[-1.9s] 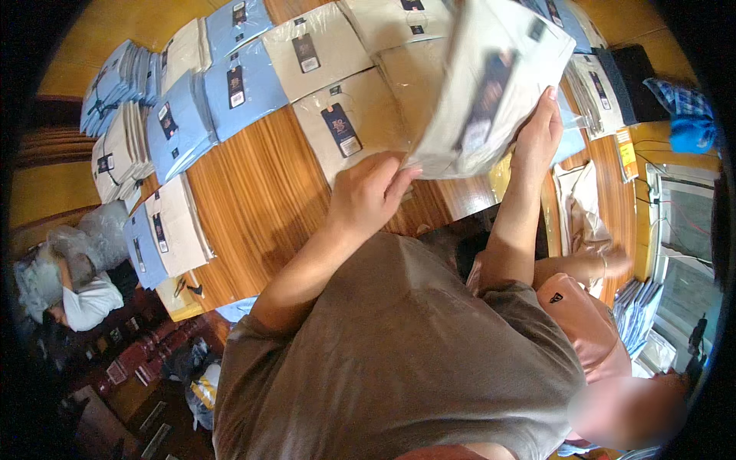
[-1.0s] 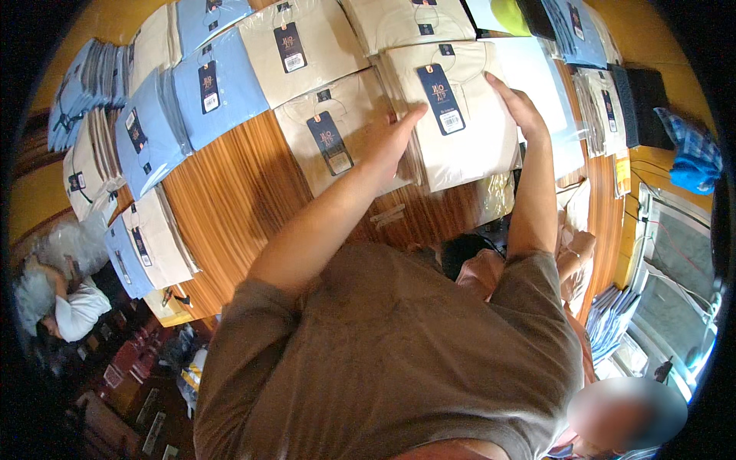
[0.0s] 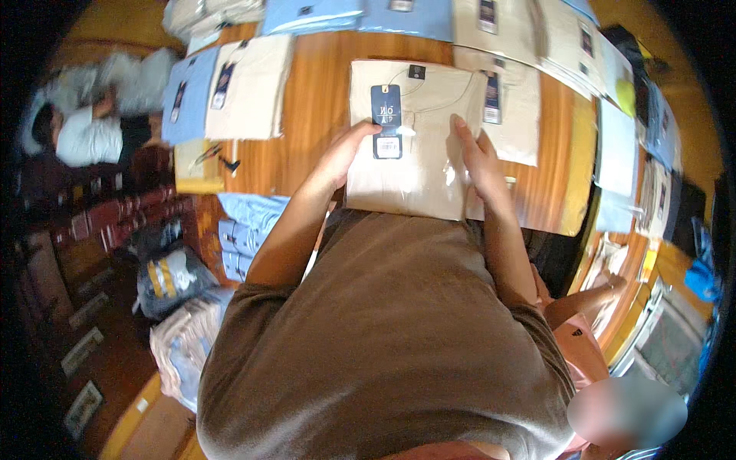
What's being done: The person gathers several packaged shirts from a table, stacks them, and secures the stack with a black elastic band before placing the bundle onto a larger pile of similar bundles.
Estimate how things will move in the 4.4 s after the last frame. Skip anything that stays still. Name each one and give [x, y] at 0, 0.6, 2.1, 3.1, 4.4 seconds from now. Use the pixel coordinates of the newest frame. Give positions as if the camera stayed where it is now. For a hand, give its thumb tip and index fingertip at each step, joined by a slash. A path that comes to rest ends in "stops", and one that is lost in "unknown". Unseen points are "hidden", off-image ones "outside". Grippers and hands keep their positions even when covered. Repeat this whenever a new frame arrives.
stack of packaged cream shirts: [414, 138] [412, 119] [215, 162] [372, 130] [385, 186]
black elastic band: hidden hidden [230, 225] [365, 158] [359, 143]
left hand: [379, 125]/[392, 128] [246, 155]/[257, 130] [203, 246]/[203, 215] [347, 153]/[331, 126] [327, 199]/[324, 161]
right hand: [460, 120]/[462, 131] [455, 113]/[482, 114] [274, 234]/[268, 213] [396, 154]/[418, 115] [489, 132]/[453, 142]

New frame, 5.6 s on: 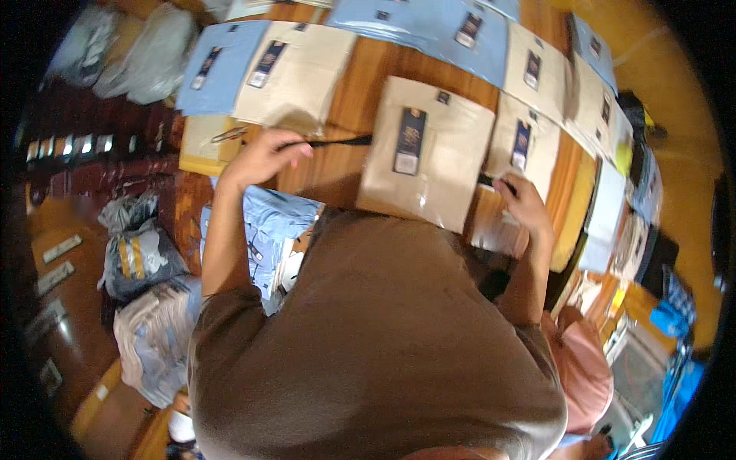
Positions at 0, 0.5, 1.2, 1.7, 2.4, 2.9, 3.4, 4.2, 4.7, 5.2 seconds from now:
stack of packaged cream shirts: [425, 153] [425, 153] [425, 153] [425, 153] [429, 149] [458, 138] [433, 149] [431, 142] stops
black elastic band: [351, 141] [427, 167] [443, 164] [460, 154] [438, 166] [481, 164] [447, 148] [436, 140] [446, 131] [425, 150]
left hand: [305, 155]/[305, 158] [442, 144]/[441, 149] [454, 152]/[460, 157] [453, 151]/[462, 143] [460, 170]/[459, 176] [483, 155]/[484, 145] [440, 142]/[439, 141] [370, 131]/[377, 124] [393, 96]/[412, 114] [415, 150]/[415, 130]
right hand: [497, 184]/[502, 190] [468, 169]/[473, 169] [432, 175]/[454, 170] [474, 161]/[474, 156] [451, 180]/[452, 178] [429, 186]/[465, 192] [430, 164]/[438, 147] [479, 176]/[482, 167] [500, 109]/[480, 125] [435, 161]/[436, 150]

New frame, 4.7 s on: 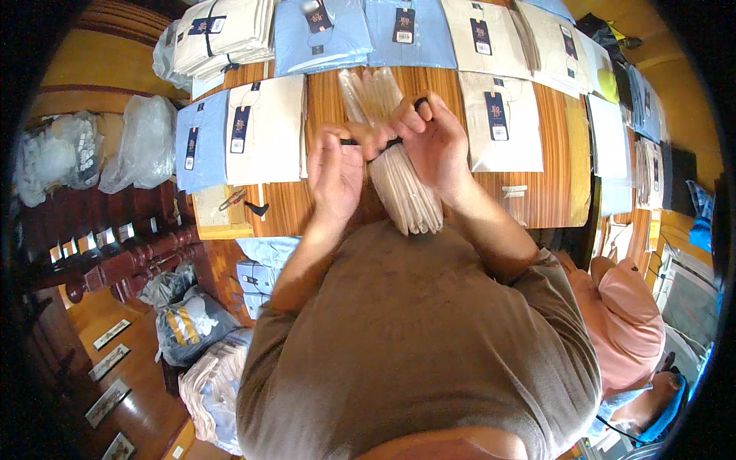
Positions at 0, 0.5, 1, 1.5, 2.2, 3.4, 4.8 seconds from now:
black elastic band: [389, 143] [389, 163] [389, 157] [400, 150] [413, 137] [410, 146] [383, 167]
left hand: [327, 136]/[350, 143] [378, 166]/[370, 150] [370, 157]/[372, 138] [376, 142]/[387, 137] [391, 132]/[389, 122] [392, 144]/[399, 137] [396, 174]/[392, 170]
right hand: [436, 98]/[423, 121] [403, 168]/[400, 157] [407, 158]/[391, 146] [415, 158]/[404, 143] [397, 140]/[407, 147] [399, 144]/[405, 140] [402, 155]/[395, 144]

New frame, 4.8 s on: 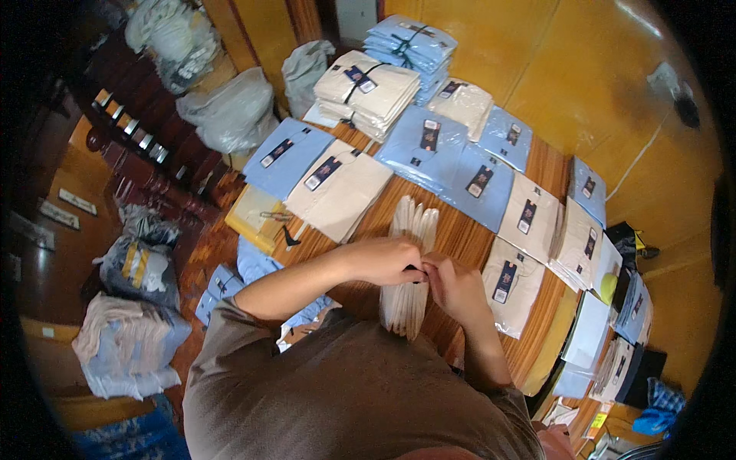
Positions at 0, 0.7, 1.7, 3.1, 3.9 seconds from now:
stack of packaged cream shirts: [408, 267] [408, 267] [408, 267] [416, 250] [401, 272]
black elastic band: [414, 270] [434, 271] [418, 275] [413, 245] [400, 276]
left hand: [420, 280]/[417, 277] [415, 274]/[423, 275] [412, 275]/[420, 268] [358, 302]/[383, 271] [363, 264]/[350, 241]
right hand: [430, 270]/[432, 259] [440, 267]/[434, 268] [428, 268]/[432, 262] [398, 313]/[417, 293] [441, 292]/[455, 280]

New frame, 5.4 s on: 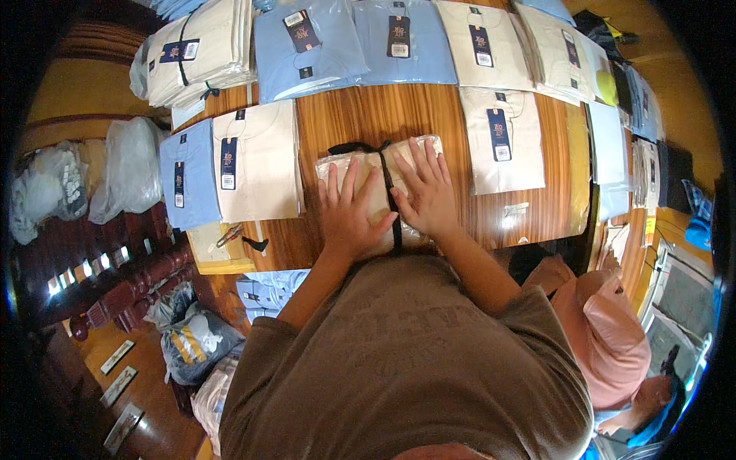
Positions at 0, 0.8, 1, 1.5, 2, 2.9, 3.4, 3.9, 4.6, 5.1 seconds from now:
stack of packaged cream shirts: [383, 195] [385, 189] [385, 189] [382, 191] [379, 188] [384, 160] stops
black elastic band: [390, 193] [398, 193] [397, 193] [390, 195] [381, 184] [390, 159] [402, 167] [384, 173] [384, 159] [385, 156]
small thread snips: [229, 236] [229, 236] [229, 236] [229, 236] [229, 236] [229, 236] [231, 230] [381, 235] [391, 218] [386, 223]
left hand: [391, 212]/[373, 170] [400, 189]/[385, 189] [394, 184]/[384, 186] [392, 187]/[382, 190] [368, 224]/[357, 185] [336, 161]/[306, 138] [234, 235]/[225, 229] [370, 251]/[365, 241] [394, 221]/[380, 211] [388, 227]/[384, 223]
right hand: [395, 190]/[398, 155] [400, 173]/[403, 149] [400, 173]/[402, 150] [395, 182]/[395, 173] [418, 174]/[421, 157] [404, 230]/[410, 219] [406, 238]/[414, 232] [368, 251]/[363, 246] [408, 209]/[413, 221] [391, 209]/[402, 215]

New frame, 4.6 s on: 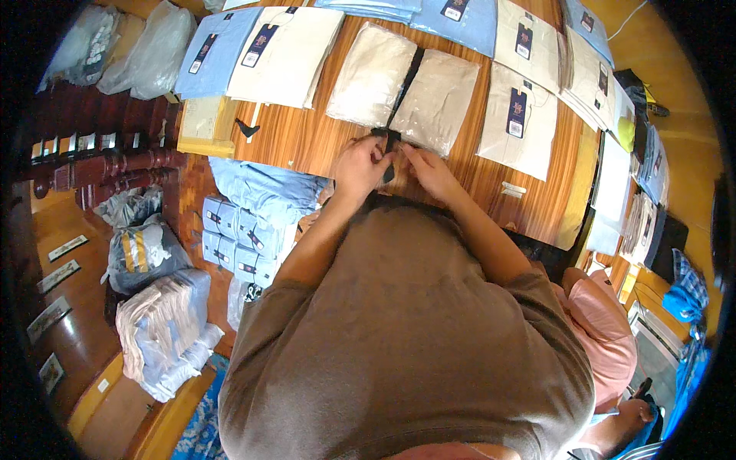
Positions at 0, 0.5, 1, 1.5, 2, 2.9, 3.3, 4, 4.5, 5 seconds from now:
stack of packaged cream shirts: [403, 89] [403, 89] [403, 89] [403, 89] [403, 89] [406, 91] [404, 94] [406, 92] [429, 108] [409, 135]
black elastic band: [403, 94] [405, 92] [408, 93] [400, 93] [394, 94] [411, 97] [406, 101] [408, 94] [442, 105] [421, 135]
small thread snips: [389, 149] [381, 152] [376, 157] [377, 155] [310, 139] [208, 125] [207, 131] stops
left hand: [390, 155]/[379, 143] [381, 159]/[379, 157] [382, 160]/[381, 161] [380, 153]/[376, 156] [324, 273]/[317, 265] [221, 137]/[207, 127] [401, 86]/[414, 59] [370, 65]/[338, 60] [326, 79]/[354, 74] [380, 124]/[357, 112]
right hand: [408, 149]/[407, 168] [391, 142]/[399, 159] [383, 148]/[399, 165] [379, 152]/[390, 166] [408, 178]/[407, 185] [432, 88]/[457, 73] [410, 82]/[425, 56] [458, 90]/[475, 81] [531, 115]/[505, 92] [456, 135]/[457, 125]

